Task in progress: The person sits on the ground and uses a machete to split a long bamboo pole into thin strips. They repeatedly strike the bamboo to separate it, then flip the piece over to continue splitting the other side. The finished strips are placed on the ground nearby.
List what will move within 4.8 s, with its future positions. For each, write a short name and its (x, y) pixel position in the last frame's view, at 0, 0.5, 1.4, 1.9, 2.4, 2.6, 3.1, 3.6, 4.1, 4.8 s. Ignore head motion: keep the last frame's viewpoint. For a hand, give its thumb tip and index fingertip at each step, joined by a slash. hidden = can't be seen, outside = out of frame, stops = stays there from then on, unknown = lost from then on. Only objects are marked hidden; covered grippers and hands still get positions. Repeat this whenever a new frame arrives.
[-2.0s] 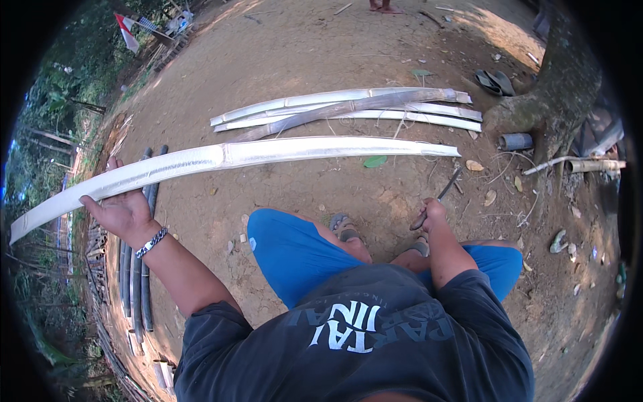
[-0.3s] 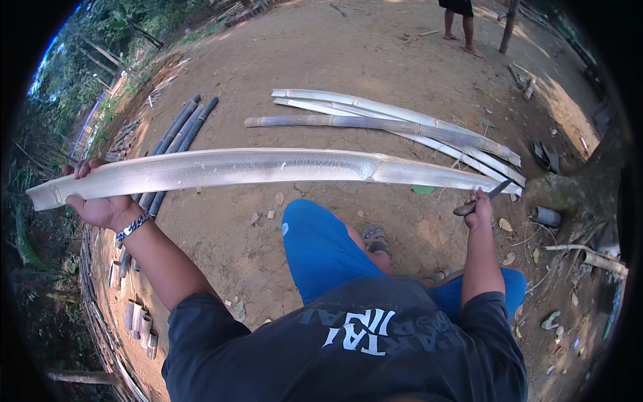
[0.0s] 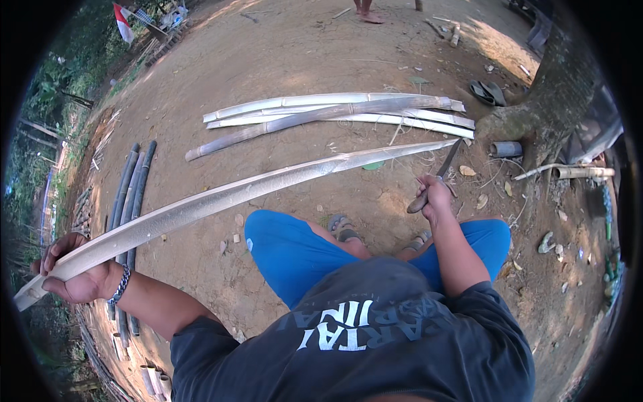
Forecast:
long pale split bamboo strip: (296, 174) (277, 156) (331, 106) (384, 144) (375, 173) (370, 176) (388, 187) (392, 184) (392, 171) (389, 157)
machete: (442, 172) (435, 150) (412, 162) (337, 142) (340, 154) (319, 165) (396, 159) (386, 148) (349, 155) (404, 127)
left hand: (46, 285)/(43, 264) (72, 248)/(80, 215) (222, 120)/(246, 89) (278, 209)/(267, 179) (303, 235)/(281, 210) (305, 247)/(284, 217) (320, 261)/(294, 245) (324, 263)/(297, 247) (314, 254)/(287, 238) (292, 234)/(266, 216)
right hand: (426, 175)/(425, 174) (422, 205)/(428, 193) (405, 223)/(410, 209) (400, 190)/(402, 179) (387, 224)/(387, 208) (386, 228)/(385, 214) (417, 219)/(416, 208) (422, 207)/(420, 199) (418, 191)/(417, 185) (426, 176)/(425, 172)

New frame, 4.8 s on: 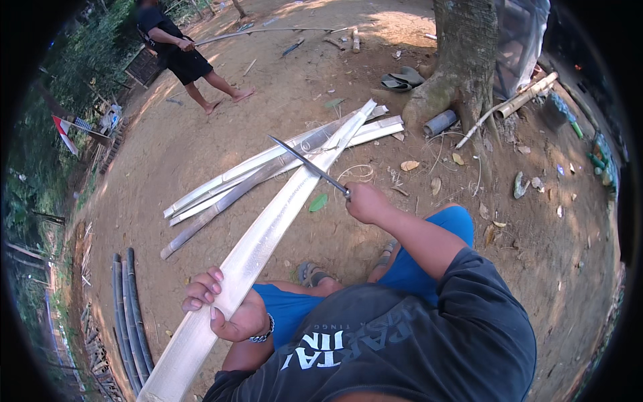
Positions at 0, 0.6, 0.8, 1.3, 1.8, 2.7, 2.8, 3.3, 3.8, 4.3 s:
long pale split bamboo strip: (273, 221) (273, 206) (273, 209) (264, 209) (242, 186) (298, 202) (296, 200) (288, 182) (298, 176) (310, 172)
machete: (312, 167) (326, 159) (341, 149) (305, 174) (280, 180) (377, 164) (343, 170) (332, 167) (382, 149) (392, 144)
left hand: (217, 311)/(198, 304) (188, 323)/(175, 315) (199, 316)/(184, 307) (163, 328)/(164, 290) (47, 346)/(53, 333) (140, 300)/(136, 275) (139, 292)/(133, 268) (129, 263)/(125, 246) (119, 236)/(116, 228) (110, 223)/(117, 211)
right hand: (352, 201)/(351, 197) (360, 183)/(358, 181) (365, 176)/(366, 174) (343, 216)/(343, 211) (334, 232)/(333, 218) (391, 204)/(391, 202) (378, 211)/(377, 207) (380, 196)/(379, 193) (404, 176)/(404, 176) (412, 167)/(413, 167)

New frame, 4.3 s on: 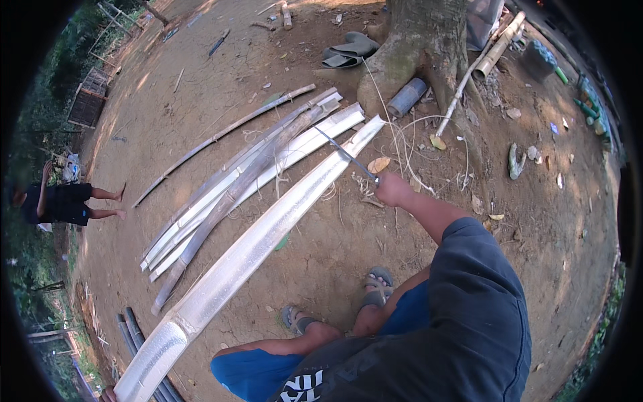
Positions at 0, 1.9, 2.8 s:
long pale split bamboo strip: (246, 253) (189, 341) (221, 308)
machete: (349, 157) (319, 233) (328, 223)
left hand: outside outside (334, 338)/(334, 339)
right hand: (381, 184)/(382, 181) (349, 264)/(349, 259) (365, 238)/(366, 236)

